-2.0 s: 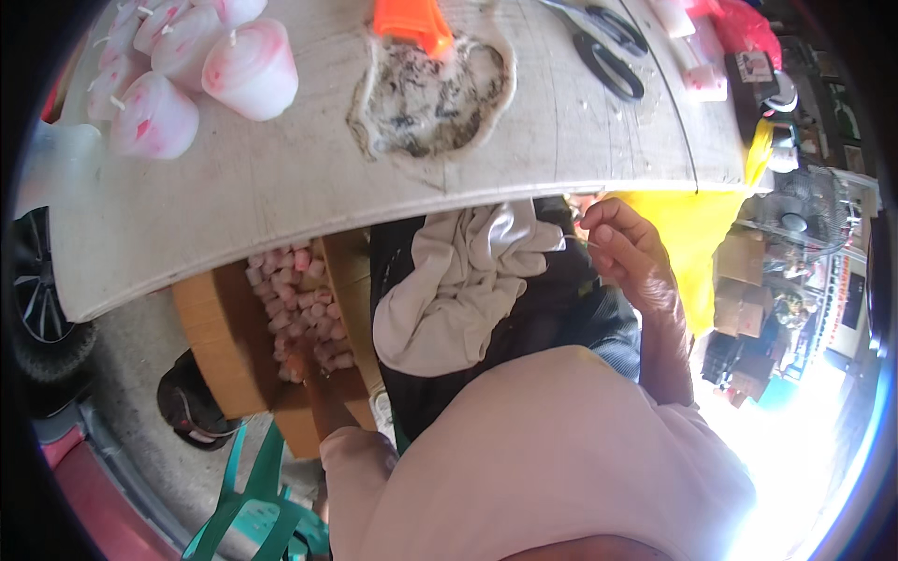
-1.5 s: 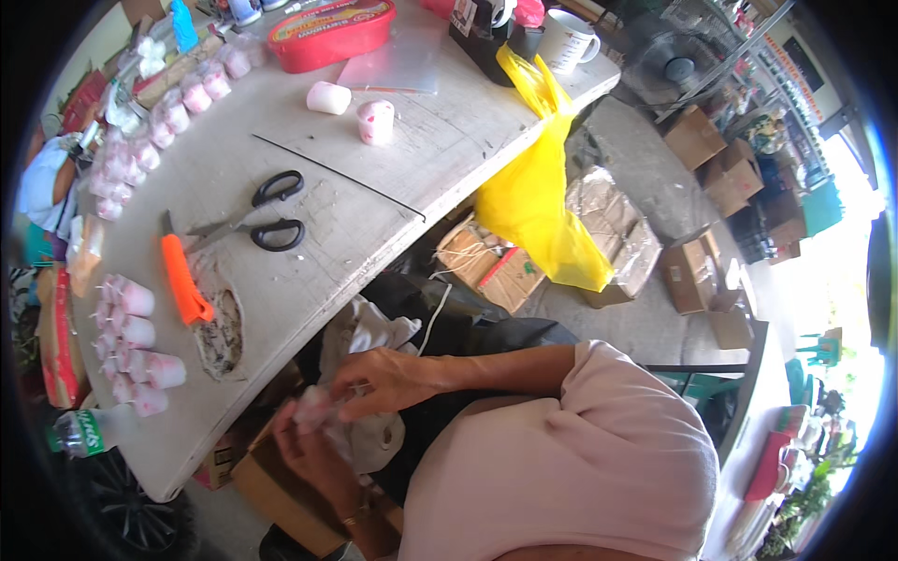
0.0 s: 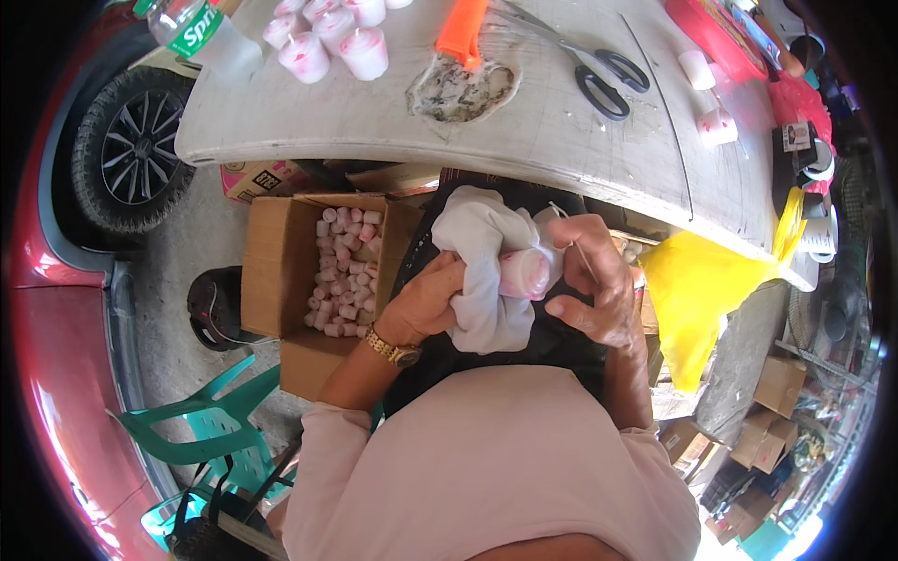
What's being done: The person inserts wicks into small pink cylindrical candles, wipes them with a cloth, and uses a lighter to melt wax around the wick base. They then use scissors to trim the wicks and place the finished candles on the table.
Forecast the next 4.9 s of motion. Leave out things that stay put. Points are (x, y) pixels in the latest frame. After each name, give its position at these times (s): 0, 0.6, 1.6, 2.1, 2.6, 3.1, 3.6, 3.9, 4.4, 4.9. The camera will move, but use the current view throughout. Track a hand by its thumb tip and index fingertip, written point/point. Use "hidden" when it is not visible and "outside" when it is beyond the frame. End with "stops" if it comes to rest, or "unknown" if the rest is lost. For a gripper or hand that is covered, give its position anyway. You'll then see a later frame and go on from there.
small pink candle: (523, 273) hidden (485, 256) (487, 252) (533, 263) (566, 265) (543, 247) (549, 254) (550, 258) (496, 248)
white wiping cloth: (484, 269) (515, 252) (483, 243) (501, 267) (481, 264) (459, 220) stops
long white wick string: (564, 220) (555, 218) (596, 221) (595, 222) (594, 223) (598, 220) (586, 271) (581, 261) (607, 249) (627, 239)
left hand: (475, 263)/(506, 235) (496, 235)/(518, 229) (459, 218)/(475, 201) (457, 217)/(481, 212) (467, 214)/(501, 222) (566, 288)/(568, 234) (538, 270)/(531, 218) (541, 278)/(539, 226) (537, 280)/(537, 231) (499, 276)/(499, 222)
right hand: (540, 303)/(545, 242) (497, 287)/(533, 266) (512, 258)/(528, 259) (590, 298)/(612, 248) (532, 279)/(539, 250) (593, 241)/(554, 243) (596, 272)/(605, 264) (587, 263)/(600, 256) (575, 266)/(588, 253) (558, 269)/(555, 250)

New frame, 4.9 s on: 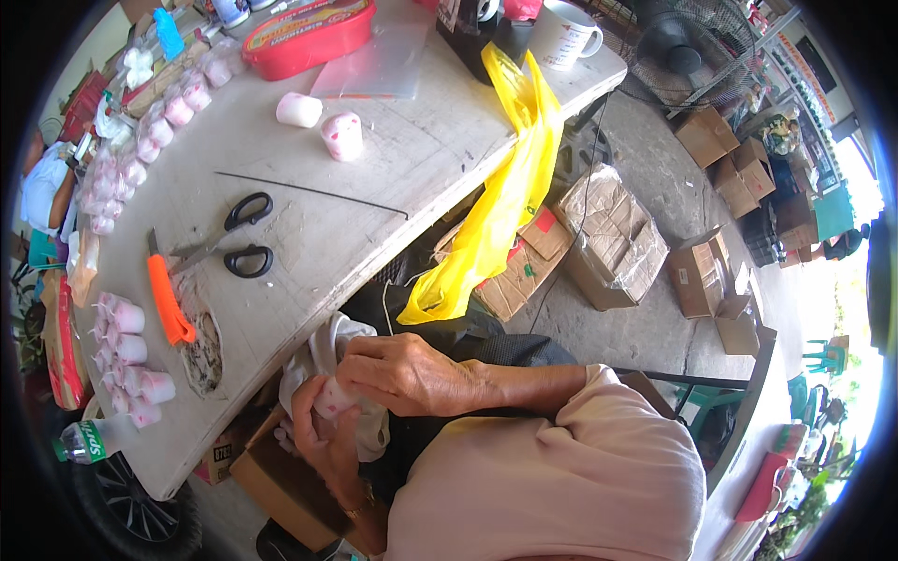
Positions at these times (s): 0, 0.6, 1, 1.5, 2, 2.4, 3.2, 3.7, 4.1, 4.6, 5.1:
long white wick string: (387, 302) (402, 307) (394, 308) (411, 298) (407, 315) (405, 324) (407, 330) (412, 327) (407, 323) stops
white printed mug: (564, 36) (564, 36) (564, 36) (564, 36) (564, 36) (562, 40) outside outside outside stops
black tape dispenser: (480, 31) (480, 31) (480, 31) (480, 31) (480, 31) (480, 31) (480, 31) (480, 31) (480, 31) (478, 26) (535, 47)
yellow plastic bag: (498, 210) (498, 210) (498, 210) (498, 210) (498, 210) (498, 210) (498, 210) (498, 210) (498, 210) (498, 210) (523, 214)
left hand: (355, 410)/(317, 382) (350, 410)/(308, 383) (331, 407)/(295, 376) (292, 403)/(311, 392) (311, 388)/(330, 385) (313, 383)/(330, 382) (317, 383)/(337, 380) (320, 383)/(341, 381) (316, 381)/(335, 380) stops
right hand: (364, 383)/(343, 380) (369, 387)/(358, 382) (358, 386)/(355, 374) (375, 376)/(359, 365) (604, 13)/(598, 20) (598, 38)/(601, 68) outside (401, 2)/(412, 2) outside (492, 62)/(509, 38) (523, 78)/(550, 68)

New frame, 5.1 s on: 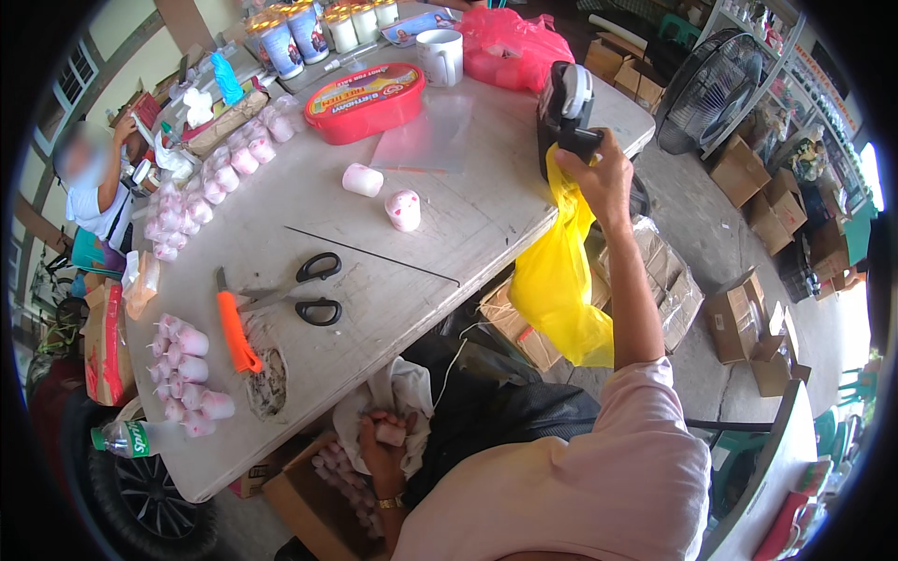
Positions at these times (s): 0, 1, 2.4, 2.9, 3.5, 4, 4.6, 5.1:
small pink candle: (390, 433) (390, 437) (387, 437) (414, 411) (465, 359) hidden hidden hidden
long white wick string: (449, 367) (456, 375) (455, 355) (430, 377) (517, 303) hidden hidden (423, 260)
black tape dispenser: (568, 119) (599, 99) (568, 118) stops
yellow plastic bag: (561, 273) (599, 241) (589, 255) stops
left hand: (361, 419)/(380, 417) (364, 422)/(383, 422) (368, 437)/(379, 403) (381, 463)/(377, 418) (372, 437)/(373, 415) (301, 449)/(300, 439) (367, 474)/(354, 474) (362, 477)/(348, 474)
right hand: (558, 151)/(583, 138) (597, 122)/(601, 112) (422, 408)/(407, 394) (394, 458)/(375, 442) (545, 158)/(500, 161) unknown

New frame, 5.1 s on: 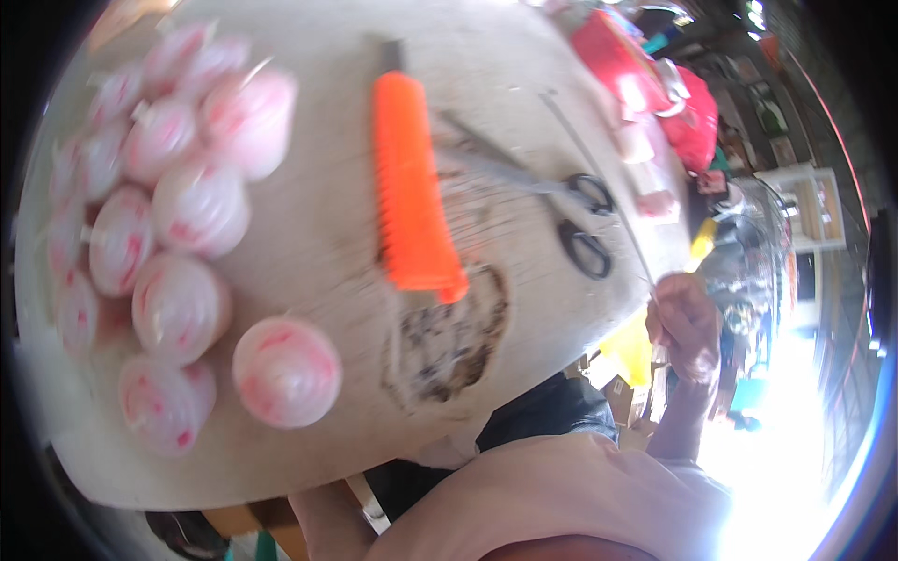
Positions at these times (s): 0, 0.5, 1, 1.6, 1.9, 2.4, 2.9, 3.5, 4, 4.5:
small pink candle: hidden hidden (510, 414) (512, 385) (519, 406) (532, 403) (529, 408) (484, 427) hidden hidden
white wiping cloth: (449, 449) (449, 449) (449, 449) (439, 413) (484, 423) (484, 424) (470, 417) (523, 432) (538, 440) (526, 434)
long white wick string: (638, 252) (583, 313) (505, 384) hidden hidden hidden hidden hidden hidden hidden
left hand: (258, 406)/(241, 397) (283, 412)/(254, 401) (498, 427)/(477, 399) (362, 411)/(385, 372) (432, 410)/(456, 373) (445, 448)/(464, 395) (467, 424)/(451, 381) (427, 452)/(451, 406) (516, 428)/(504, 403) (475, 409)/(483, 377)
right hand: (662, 310)/(658, 301) (638, 355)/(647, 344) (546, 419)/(502, 387) (524, 397)/(514, 368) (525, 412)/(526, 383) (535, 411)/(540, 383) (530, 417)/(533, 388) (561, 402)/(555, 370) (527, 443)/(545, 422) (539, 472)/(553, 434)

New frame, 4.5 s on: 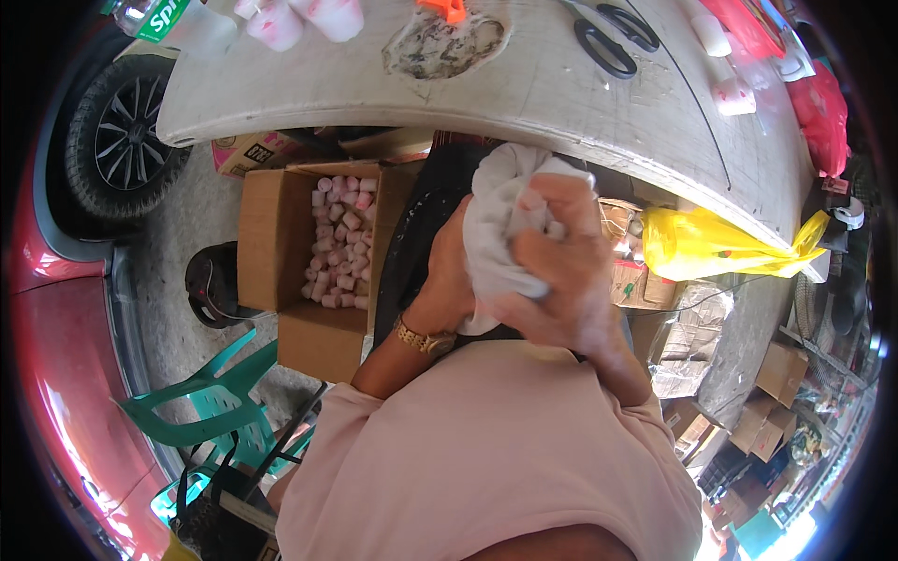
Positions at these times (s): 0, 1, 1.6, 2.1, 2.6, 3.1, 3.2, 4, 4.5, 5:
small pink candle: hidden (494, 255) (514, 223) (488, 186) (493, 184) (507, 189) (508, 188) (515, 197) (532, 213) (560, 245)
white wiping cloth: (502, 231) (542, 226) (557, 210) stops
long white wick string: hidden hidden hidden (577, 195) (548, 212) (543, 203) (545, 203) (570, 223) (566, 234) (595, 243)
left hand: (480, 206)/(507, 192) (511, 252)/(512, 233) (508, 236)/(494, 165) (443, 163)/(503, 151) (434, 164)/(507, 146) (451, 171)/(515, 149) (454, 172)/(515, 148) (521, 213)/(501, 149) (521, 218)/(527, 166) (571, 257)/(602, 251)
right hand: (489, 279)/(530, 247) (510, 277)/(521, 232) (509, 247)/(534, 201) (577, 228)/(583, 196) (562, 230)/(582, 209) (554, 226)/(568, 199) (553, 226)/(566, 200) (566, 233)/(572, 223) (570, 237)/(572, 221) (562, 270)/(593, 218)

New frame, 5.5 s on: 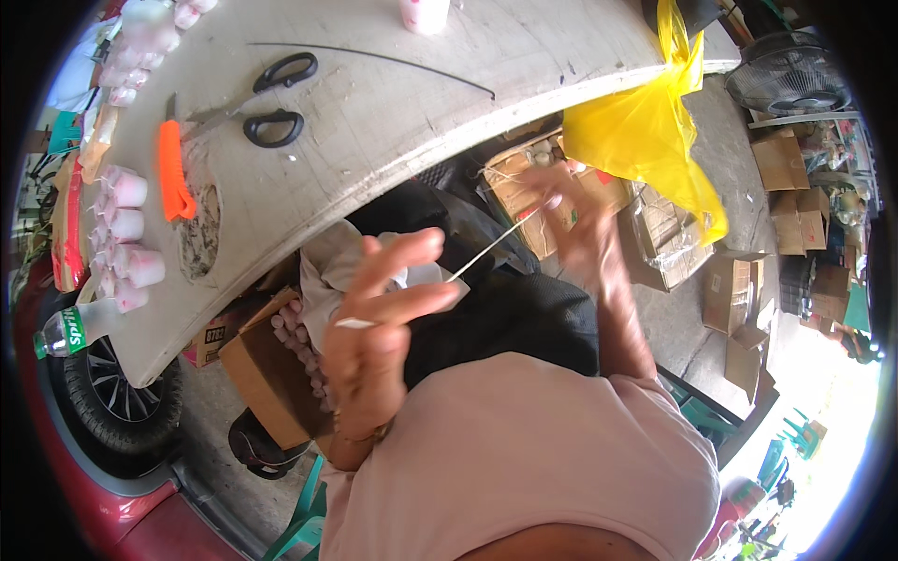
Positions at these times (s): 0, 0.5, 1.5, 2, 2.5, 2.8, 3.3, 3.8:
small pink candle: (424, 14) (424, 14) (454, 177) (467, 184) (465, 180) (485, 192) (508, 235) hidden
long white wick string: (484, 252) (492, 239) (522, 198) (541, 207) (521, 185) (434, 185) (383, 208) (316, 243)
left hand: (374, 334)/(439, 300) (453, 152)/(434, 72) (402, 167)/(440, 138) (448, 198)/(432, 129) (426, 196)/(425, 132) (450, 201)/(449, 144) (498, 211)/(515, 188) unknown
right hand: (546, 207)/(537, 181) (539, 236)/(546, 226) (560, 222)/(578, 217) (533, 210)/(547, 203) (519, 201)/(515, 195) (523, 202)/(538, 169) (475, 274)/(472, 193) (515, 247)/(501, 246)

